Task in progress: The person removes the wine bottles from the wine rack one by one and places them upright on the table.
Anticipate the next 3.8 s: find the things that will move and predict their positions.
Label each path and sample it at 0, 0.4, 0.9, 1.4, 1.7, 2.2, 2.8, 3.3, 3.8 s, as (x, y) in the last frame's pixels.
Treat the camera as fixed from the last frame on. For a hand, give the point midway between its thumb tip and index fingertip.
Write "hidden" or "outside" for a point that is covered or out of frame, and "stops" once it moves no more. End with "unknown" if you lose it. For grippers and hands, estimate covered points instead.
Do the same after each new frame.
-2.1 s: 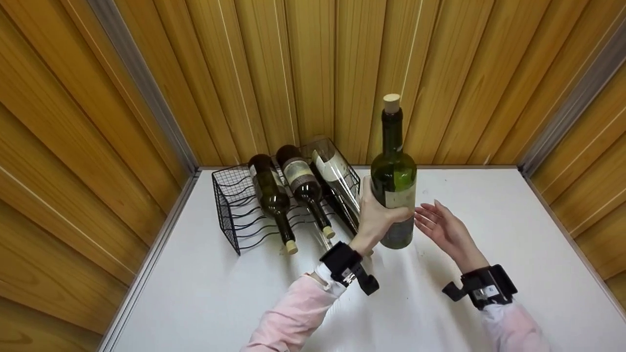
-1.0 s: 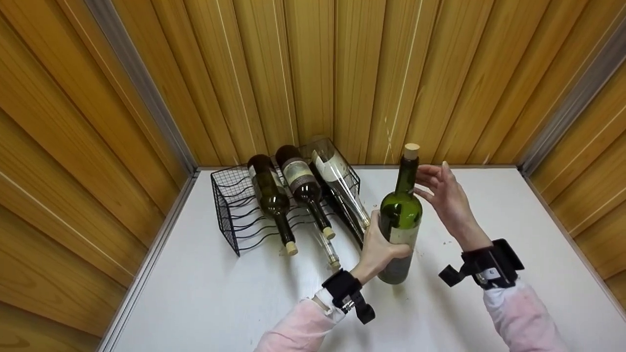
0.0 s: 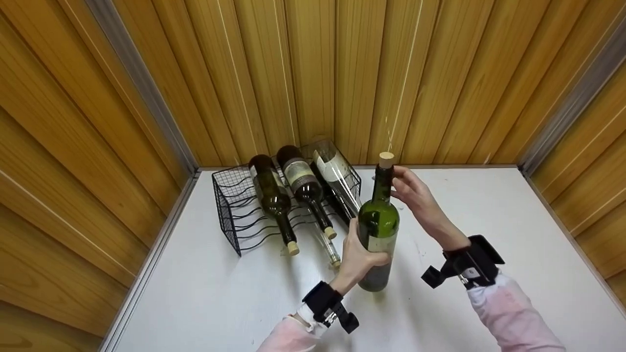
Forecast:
green wine bottle with pale label: (379, 225) (378, 229) (376, 232) (377, 232) (382, 231) (418, 232) (445, 211) (447, 200) (447, 186)
left hand: (385, 241) (384, 246) (382, 247) (384, 245) (380, 243) (369, 239) (367, 245) stops
right hand: (394, 178) (374, 183) (372, 192) (379, 196) (390, 194) (427, 194) (461, 175) (463, 163) (463, 149)

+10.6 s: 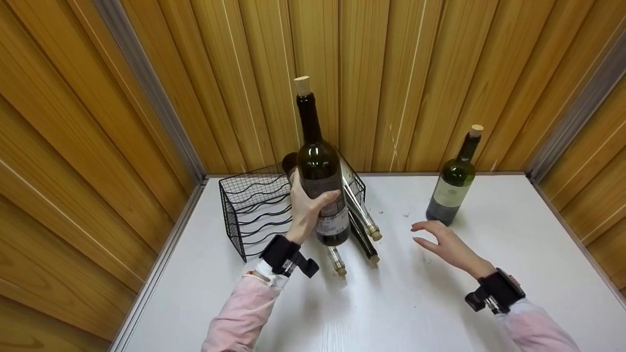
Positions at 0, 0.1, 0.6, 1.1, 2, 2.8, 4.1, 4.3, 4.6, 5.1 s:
dark wine bottle with gray label: (320, 168) (325, 172) (356, 207) (368, 233) (366, 239) (372, 245) (380, 246) (386, 243) (403, 230) (418, 214)
left hand: (331, 181) (338, 185) (368, 221) (376, 246) (375, 253) (381, 257) (386, 257) (387, 255) (379, 249) (378, 250)
right hand: (418, 239) (418, 239) (417, 237) (415, 235) (405, 208) (370, 206) (382, 216) (393, 210) (406, 198) (425, 178)

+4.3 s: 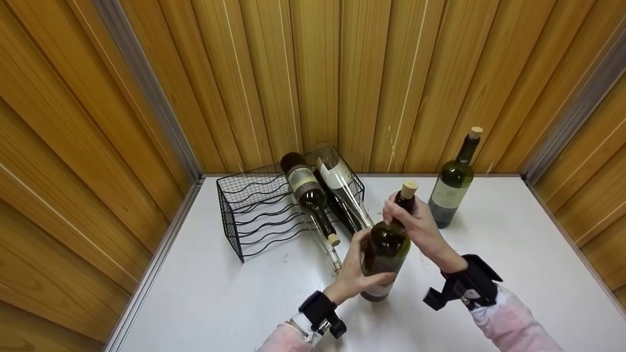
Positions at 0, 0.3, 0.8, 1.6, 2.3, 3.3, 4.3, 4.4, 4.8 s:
dark wine bottle with gray label: (387, 244) (404, 231) (419, 215) (416, 197) (419, 187) stops
left hand: (387, 256) (379, 250) (378, 251) (374, 250) (375, 251) (373, 252) (350, 227) (343, 221) (317, 196)
right hand: (394, 211) (408, 199) (426, 180) (423, 162) (430, 152) (427, 148) (420, 174) (416, 182) (405, 221)

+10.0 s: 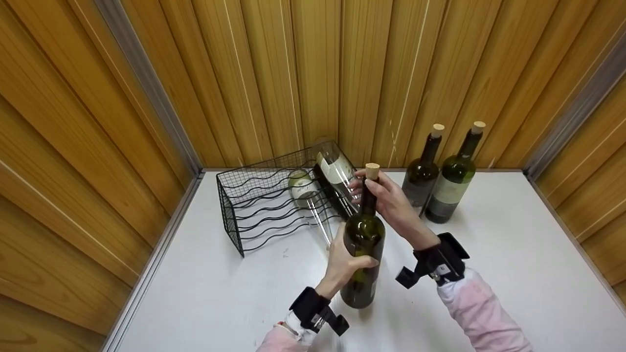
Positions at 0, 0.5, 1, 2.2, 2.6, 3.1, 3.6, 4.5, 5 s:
dark wine bottle with gold-banded label: (364, 239) (368, 242) (369, 243) (440, 226) (454, 218) (463, 209) stops
left hand: (374, 246) (377, 249) (378, 251) (359, 236) (354, 236) (349, 236) (348, 238) (352, 246) (344, 238)
right hand: (366, 181) (362, 192) (372, 200) (449, 183) (467, 176) (479, 169) (478, 168) (473, 171) (502, 157)

